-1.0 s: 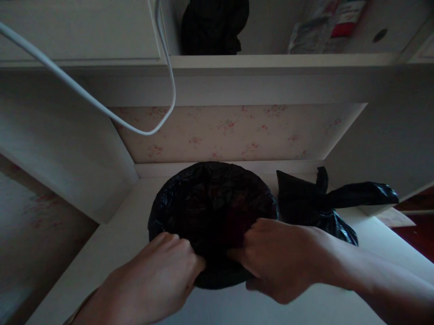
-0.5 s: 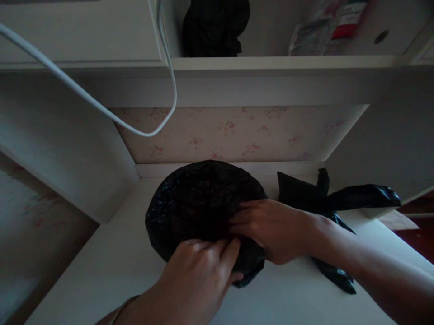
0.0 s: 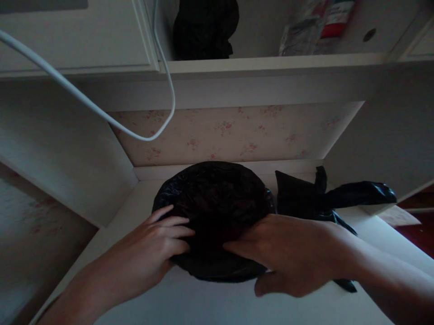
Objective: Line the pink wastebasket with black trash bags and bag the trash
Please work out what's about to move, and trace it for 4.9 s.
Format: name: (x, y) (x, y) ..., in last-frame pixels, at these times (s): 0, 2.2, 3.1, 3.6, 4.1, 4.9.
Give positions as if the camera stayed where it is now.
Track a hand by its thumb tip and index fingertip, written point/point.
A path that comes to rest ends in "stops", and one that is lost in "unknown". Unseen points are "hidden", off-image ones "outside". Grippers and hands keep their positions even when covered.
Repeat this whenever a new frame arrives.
pink plastic wastebasket: (214, 226) (201, 234) (199, 236) (194, 239) (199, 235) (205, 236)
empty black trash bag: (213, 217) (202, 232) (197, 234) (187, 236) (192, 231) (198, 231)
left hand: (161, 240)/(187, 249) (134, 254)/(172, 243) (155, 271)/(173, 293) (215, 314)/(213, 293) outside/(207, 279) (184, 304)/(198, 271)
right hand: (263, 303)/(223, 252) (261, 312)/(214, 260) (248, 305)/(215, 258) (251, 290)/(227, 265) (252, 278)/(227, 260) (240, 272)/(237, 265)

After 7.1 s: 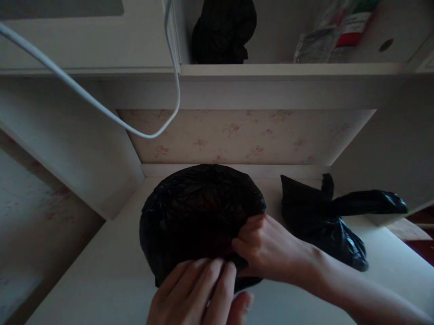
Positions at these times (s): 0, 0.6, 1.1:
pink plastic wastebasket: (206, 233) (212, 241) (211, 241)
empty black trash bag: (201, 224) (213, 238) (212, 237)
left hand: (235, 281)/(232, 263) (195, 255)/(185, 277) (196, 255)/(186, 276)
right hand: (228, 271)/(244, 257) (261, 300)/(218, 252) (266, 299)/(255, 277)

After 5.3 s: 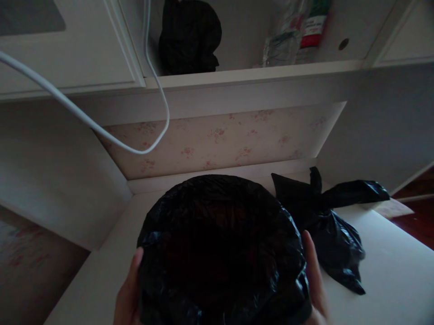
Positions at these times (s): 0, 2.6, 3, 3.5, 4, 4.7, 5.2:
pink plastic wastebasket: (220, 257) (246, 236) (244, 234) (243, 237) stops
empty black trash bag: (221, 251) (132, 269) stops
black bag containing trash: (325, 226) (325, 226) (325, 226) (325, 226) (335, 238) (360, 241) hidden
left hand: (153, 275)/(147, 247) (114, 200)/(107, 198) (179, 260)/(177, 243) (148, 260)/(168, 248) (149, 264)/(166, 249) (153, 266)/(165, 250) (154, 265)/(165, 248)
right hand: (288, 280)/(309, 236) (302, 231)/(296, 239) (317, 238)/(300, 224) (300, 189)/(308, 170) (299, 223)/(305, 201) (341, 206)/(341, 206) unknown

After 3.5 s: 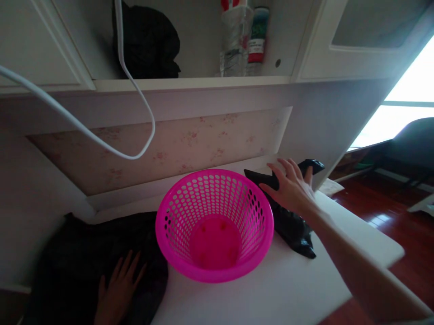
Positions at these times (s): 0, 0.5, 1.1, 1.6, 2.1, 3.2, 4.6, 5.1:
black bag containing trash: (288, 215) (286, 216) (288, 210) hidden hidden (216, 222) (210, 237) (213, 252)
left hand: (120, 284)/(145, 264) (121, 288)/(143, 266) (128, 289)/(142, 267) (128, 287)/(141, 265) (140, 266)/(140, 254) (187, 214)/(187, 215) (171, 226)/(192, 221) (184, 242)/(192, 235)
right hand: (263, 181)/(268, 164) (267, 210)/(270, 191) (293, 191)/(294, 191) unknown

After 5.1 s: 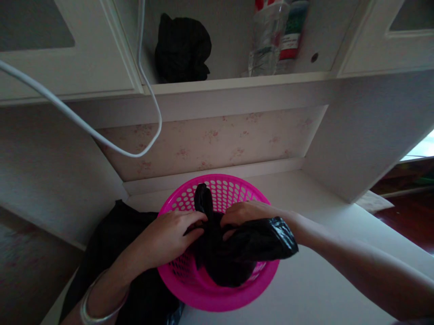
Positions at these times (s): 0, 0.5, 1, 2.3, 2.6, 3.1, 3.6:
black bag containing trash: (229, 246) (229, 251) (234, 252) (229, 254) (225, 252) (218, 243) (206, 221)
left hand: (203, 231)/(210, 226) (204, 243)/(206, 246) (182, 229)/(186, 239) (195, 228)/(197, 239) (175, 239)/(177, 224) (143, 239)/(141, 231) (189, 323)/outside

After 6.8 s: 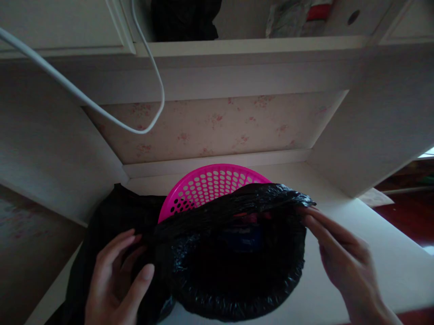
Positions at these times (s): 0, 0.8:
left hand: (142, 260)/(130, 239) (178, 212)/(179, 205)
right hand: (305, 219)/(299, 208) (258, 183)/(243, 171)

